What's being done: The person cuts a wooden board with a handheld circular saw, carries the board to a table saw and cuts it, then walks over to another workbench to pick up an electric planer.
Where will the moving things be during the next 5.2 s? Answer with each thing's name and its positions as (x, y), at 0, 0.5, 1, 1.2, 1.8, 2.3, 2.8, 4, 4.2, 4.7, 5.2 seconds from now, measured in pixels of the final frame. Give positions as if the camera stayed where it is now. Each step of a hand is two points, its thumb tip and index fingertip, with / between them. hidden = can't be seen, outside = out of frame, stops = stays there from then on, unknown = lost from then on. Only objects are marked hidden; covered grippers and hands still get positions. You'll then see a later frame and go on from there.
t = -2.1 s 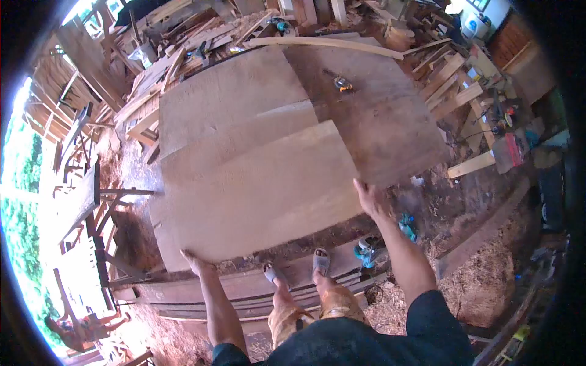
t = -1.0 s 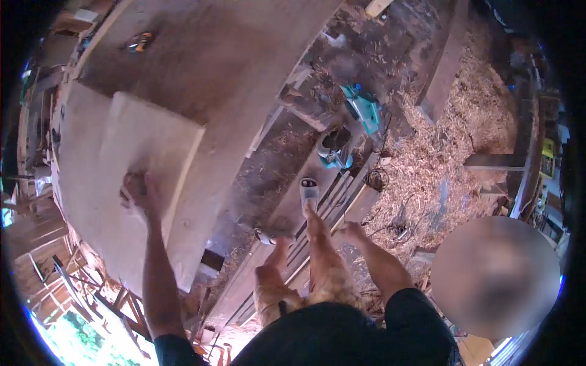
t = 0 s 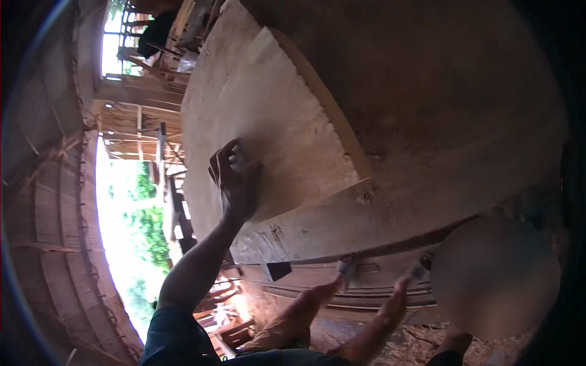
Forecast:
teal handheld circular saw: (447, 297) (376, 365) (198, 317) (187, 280) (184, 269) (189, 263) (208, 251) (185, 182) (172, 166) (146, 136) (140, 114)
left hand: (257, 166)/(235, 142) (242, 166)/(216, 142) (207, 123)/(191, 118) (204, 123)/(191, 118) (205, 123)/(191, 118) (204, 123)/(194, 118) (207, 119)/(197, 114) (215, 117)/(204, 109) stops
right hand: (463, 280)/(472, 269) outside (213, 353)/(226, 358) (205, 320)/(216, 323) (197, 313)/(209, 319) (204, 309)/(214, 314) (223, 302)/(233, 307) (203, 247)/(207, 242) (190, 231)/(195, 228) (164, 192)/(171, 186) (160, 161)/(167, 150)

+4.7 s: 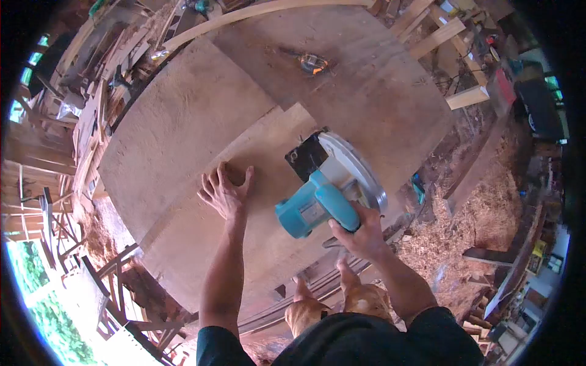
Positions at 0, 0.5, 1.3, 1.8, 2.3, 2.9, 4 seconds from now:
teal handheld circular saw: (330, 188) (320, 173) (308, 148) (299, 129) (344, 123) (428, 108) (406, 117)
thin plywood offcut strip: hidden hidden hidden hidden hidden (337, 136) (422, 239)
left hand: (251, 171)/(222, 164) (250, 171)/(222, 163) (247, 175)/(228, 163) (243, 172)/(223, 163) (241, 170)/(223, 164) (244, 166)/(226, 164) (331, 229)/(313, 230)
right hand: (333, 222)/(338, 216) (321, 205)/(328, 196) (302, 175)/(310, 167) (284, 149)/(290, 143) (364, 145)/(365, 119) (409, 129)/(406, 125) (427, 269)/(436, 256)

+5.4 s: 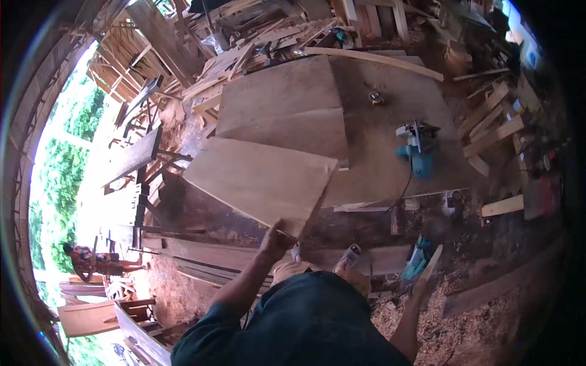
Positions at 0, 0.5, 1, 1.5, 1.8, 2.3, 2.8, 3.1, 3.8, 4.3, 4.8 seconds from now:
narrow rectangular plywood board: (261, 180) (262, 186) (269, 192) (265, 197) (265, 212) (265, 203) (273, 203) (274, 204) (254, 208) (257, 170) (250, 176)
thin plywood offcut strip: (428, 267) (473, 220) hidden hidden hidden hidden hidden hidden hidden hidden hidden
left hand: (279, 219)/(289, 221) (296, 224)/(306, 227) (309, 233)/(314, 240) (253, 216)/(262, 219) (264, 235)/(275, 242) (257, 224)/(268, 229) (261, 225)/(273, 230) (260, 223)/(271, 227) (233, 229)/(250, 227) (241, 204)/(242, 205) (250, 237)/(264, 239)
right hand: (424, 278)/(424, 280) (471, 230)/(470, 230) (341, 231)/(345, 234) (347, 229)/(355, 234) (356, 219)/(363, 223) (336, 204)/(344, 210) (347, 208)/(355, 217) (347, 208)/(355, 217) (346, 208)/(355, 213) (308, 234)/(311, 237) (284, 213)/(290, 211)

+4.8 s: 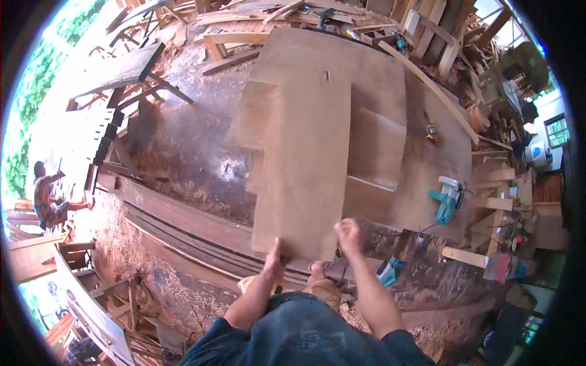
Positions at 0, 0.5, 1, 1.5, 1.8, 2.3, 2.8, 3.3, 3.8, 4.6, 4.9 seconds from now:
narrow rectangular plywood board: (307, 165) (293, 166) (303, 190) (306, 210) (303, 212) (299, 214) (304, 211) (302, 212) (299, 212) (336, 158) (336, 158)
left hand: (274, 236)/(286, 239) (222, 208)/(224, 212) (221, 221)/(222, 222) (224, 192)/(221, 194) (229, 158)/(227, 156) (233, 146)/(233, 148) (233, 145)/(235, 148) (234, 145)/(234, 147) (220, 165)/(222, 177) (324, 142)/(312, 129) (375, 157)/(368, 133)
right hand: (336, 226)/(341, 224) (332, 190)/(330, 197) (322, 214)/(324, 214) (315, 232)/(310, 231) (318, 232)/(308, 230) (373, 242)/(364, 244) (396, 215)/(398, 220) (396, 213)/(393, 218) (393, 214)/(392, 221) (420, 163)/(420, 168) (423, 170)/(425, 173)

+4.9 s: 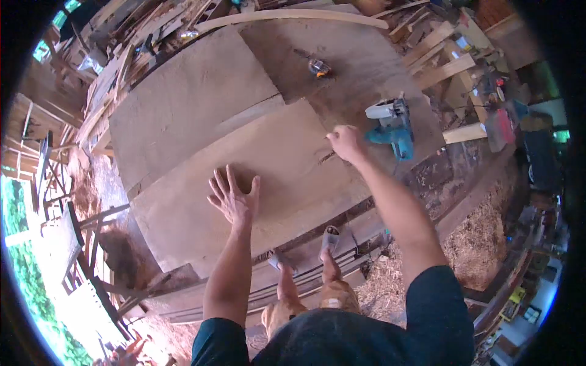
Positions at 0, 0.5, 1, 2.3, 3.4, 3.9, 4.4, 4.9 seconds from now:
teal handheld circular saw: (392, 127) (397, 124) (387, 238) (345, 219) (334, 204) (330, 196) (327, 188) (316, 172)
left hand: (257, 183)/(227, 169) (258, 179)/(228, 164) (257, 181)/(228, 167) (238, 147)/(209, 141) (236, 142)/(217, 143) (237, 142)/(215, 139) (240, 139)/(223, 138) (240, 136)/(222, 137)
right hand: (329, 139)/(336, 137) (382, 141)/(380, 137) (400, 266)/(411, 249) (346, 248)/(352, 243) (337, 234)/(341, 230) (334, 224)/(337, 221) (329, 214)/(333, 211) (318, 194)/(323, 194)

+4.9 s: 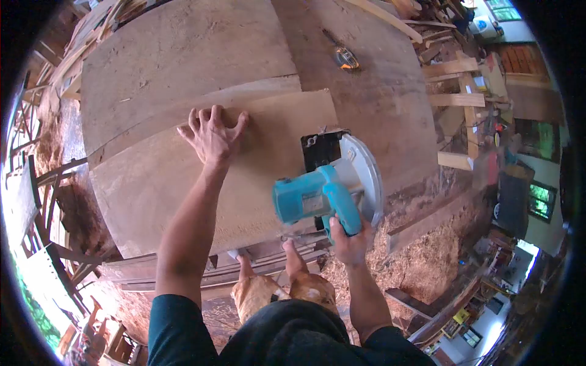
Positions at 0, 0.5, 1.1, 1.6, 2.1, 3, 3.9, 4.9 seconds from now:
teal handheld circular saw: (330, 186) (325, 166) (318, 145) (314, 123) (311, 70) (422, 274) (402, 119) (402, 128)
left hand: (245, 117)/(219, 111) (243, 117)/(218, 112) (242, 117)/(217, 112) (243, 116)/(219, 112) (244, 116)/(221, 113) (283, 118)/(247, 100) (279, 116)/(239, 98) (217, 227)/(226, 217)
right hand: (333, 218)/(338, 218) (331, 200)/(334, 199) (327, 172)/(328, 174) (322, 148)/(324, 150) (308, 81)/(317, 76) (425, 280)/(432, 270) (378, 130)/(377, 121) (333, 192)/(343, 176)

